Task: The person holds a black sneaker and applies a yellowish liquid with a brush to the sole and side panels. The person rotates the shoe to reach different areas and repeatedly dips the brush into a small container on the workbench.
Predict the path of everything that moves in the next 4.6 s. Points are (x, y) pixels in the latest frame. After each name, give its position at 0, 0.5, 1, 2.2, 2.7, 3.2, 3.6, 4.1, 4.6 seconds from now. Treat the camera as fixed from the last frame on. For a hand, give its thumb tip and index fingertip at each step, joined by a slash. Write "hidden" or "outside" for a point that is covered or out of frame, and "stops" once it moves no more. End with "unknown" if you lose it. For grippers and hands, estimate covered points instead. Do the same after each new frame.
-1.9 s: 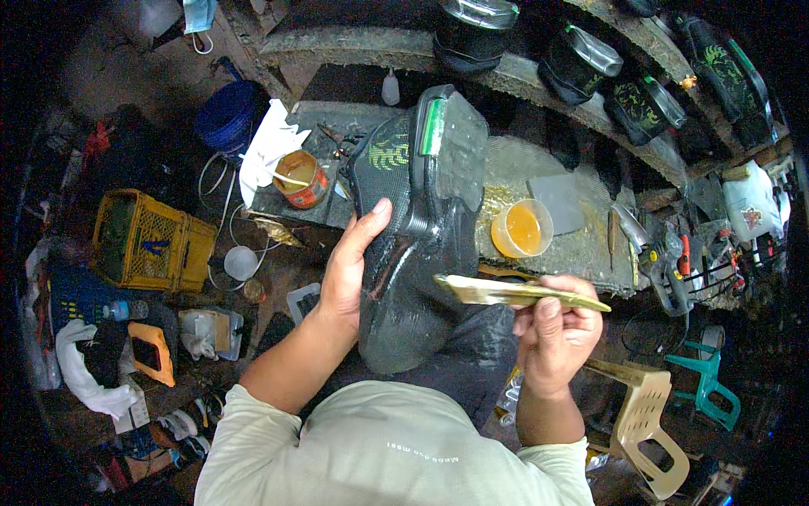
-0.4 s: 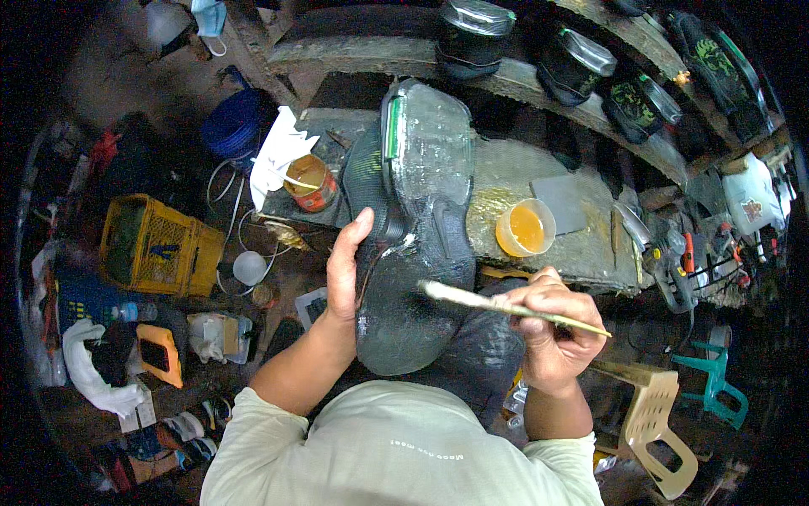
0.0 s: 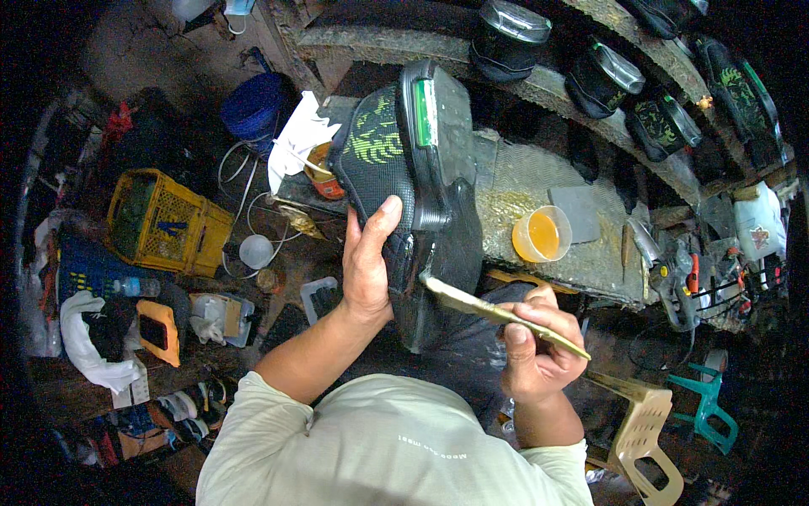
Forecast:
black sneaker with green accents: (417, 202) (414, 210) (413, 195) (414, 214) (382, 232) (382, 222) (388, 218) (399, 230) (408, 230)
glue brush with yellowish handle: (503, 316) (507, 326) (514, 326) (573, 311) (563, 296) (560, 297) (522, 322) (448, 342) (460, 346)
left hand: (393, 206)/(401, 183) (389, 198)/(408, 187) (411, 184)/(367, 157) (382, 215)/(383, 185) (361, 208)/(417, 208) (364, 220)/(424, 212) (362, 210)/(434, 217) (355, 208)/(422, 213) (359, 208)/(420, 212)
right hand: (502, 326)/(516, 308) (513, 327)/(518, 317) (509, 335)/(515, 294) (569, 312)/(599, 273) (562, 300)/(586, 262) (559, 303)/(581, 265) (518, 324)/(542, 275) (451, 335)/(454, 276) (466, 339)/(461, 284)

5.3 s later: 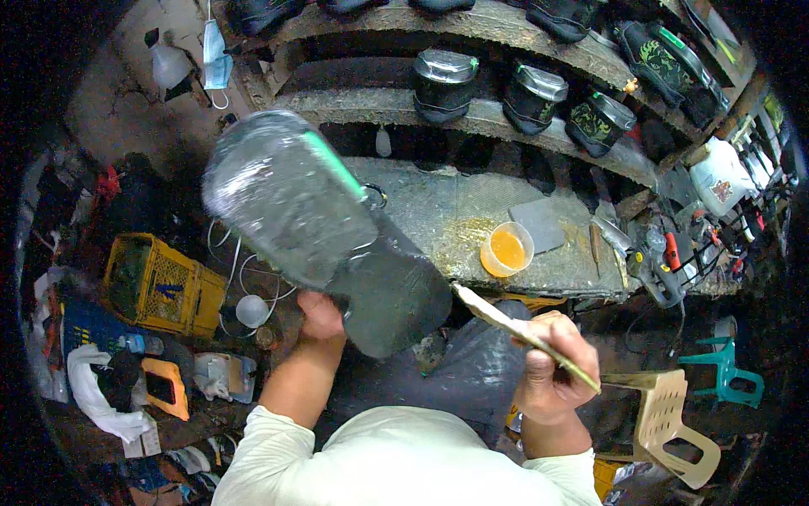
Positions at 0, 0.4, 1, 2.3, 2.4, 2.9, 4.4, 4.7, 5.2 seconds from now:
black sneaker with green accents: (322, 234) (255, 293) (246, 304) (351, 236) (351, 236) (348, 268) (512, 254) (511, 264) (514, 351)
glue brush with yellowish handle: (523, 334) (485, 359) (476, 362) (556, 309) (557, 310) (496, 265) hidden hidden (600, 355)
left hand: (303, 267)/(342, 225) (273, 258)/(306, 227) (253, 277)/(276, 239) (296, 236)/(355, 212) (299, 236)/(358, 212) (319, 241)/(371, 245) (463, 280)/(477, 252) (461, 305)/(474, 273) (346, 194)/(364, 197)
right hand: (517, 358)/(548, 331) (472, 384)/(498, 364) (469, 385)/(475, 368) (566, 318)/(570, 299) (569, 318)/(571, 301) (490, 274)/(486, 264) (524, 322)/(584, 266) (527, 337)/(583, 281) (551, 366)/(566, 295)

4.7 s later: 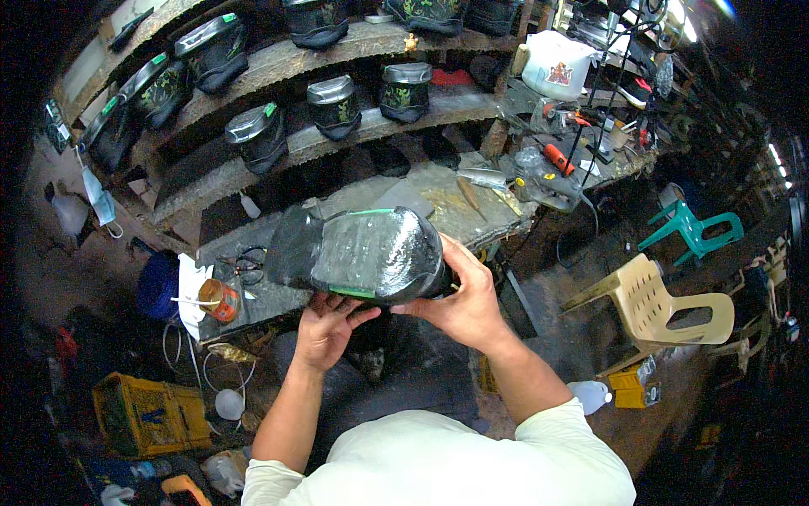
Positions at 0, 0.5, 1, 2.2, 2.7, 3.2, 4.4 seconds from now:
black sneaker with green accents: (358, 253) (370, 322) (332, 356) (344, 346) (345, 334) (331, 355) (269, 333)
glue brush with yellowish handle: hidden (463, 287) (392, 324) (399, 326) (409, 313) (380, 311) (410, 231)
left hand: (342, 308)/(345, 276) (216, 263)/(237, 260) (316, 356)/(315, 318) (346, 419)/(278, 337) (306, 413)/(296, 402) (293, 337)/(357, 262) (220, 341)/(243, 316)
right hand: (400, 306)/(420, 232) (427, 321)/(385, 252) (385, 364)/(338, 308) (379, 363)/(346, 302) (392, 347)/(357, 288) (392, 341)/(309, 309) (413, 215)/(411, 212)

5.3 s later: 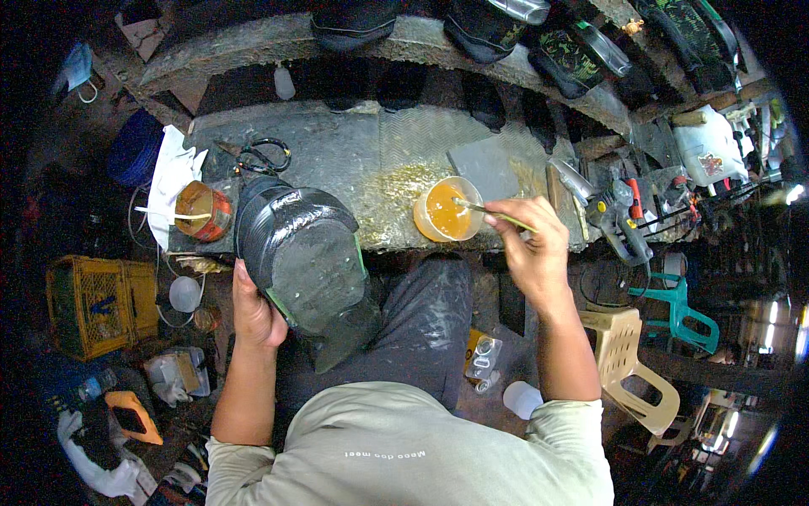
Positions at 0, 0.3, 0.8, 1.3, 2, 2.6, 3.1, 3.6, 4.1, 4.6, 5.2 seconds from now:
black sneaker with green accents: (306, 266) (305, 267) (323, 274) (308, 286) (301, 293) (307, 303) (307, 306) (307, 310) (311, 304) (304, 296) (340, 288)
glue brush with yellowish handle: (493, 214) (496, 222) (498, 320) (451, 379) (447, 400) (458, 405) (477, 396) (477, 403) (487, 403) (468, 425) (512, 282)
left hand: (235, 266)/(265, 237) (237, 265)/(267, 241) (253, 263)/(288, 231) (264, 332)/(254, 230) (279, 353)/(237, 235) (284, 361)/(239, 236) unknown
right hand: (495, 220)/(492, 208) (506, 216)/(508, 203) (506, 343)/(533, 305) (434, 378)/(455, 379) (436, 401)/(442, 399) (463, 399)/(461, 408) (461, 389)/(483, 402) (454, 396)/(477, 408) (466, 394)/(486, 406) (467, 413)/(459, 425) (512, 274)/(492, 262)

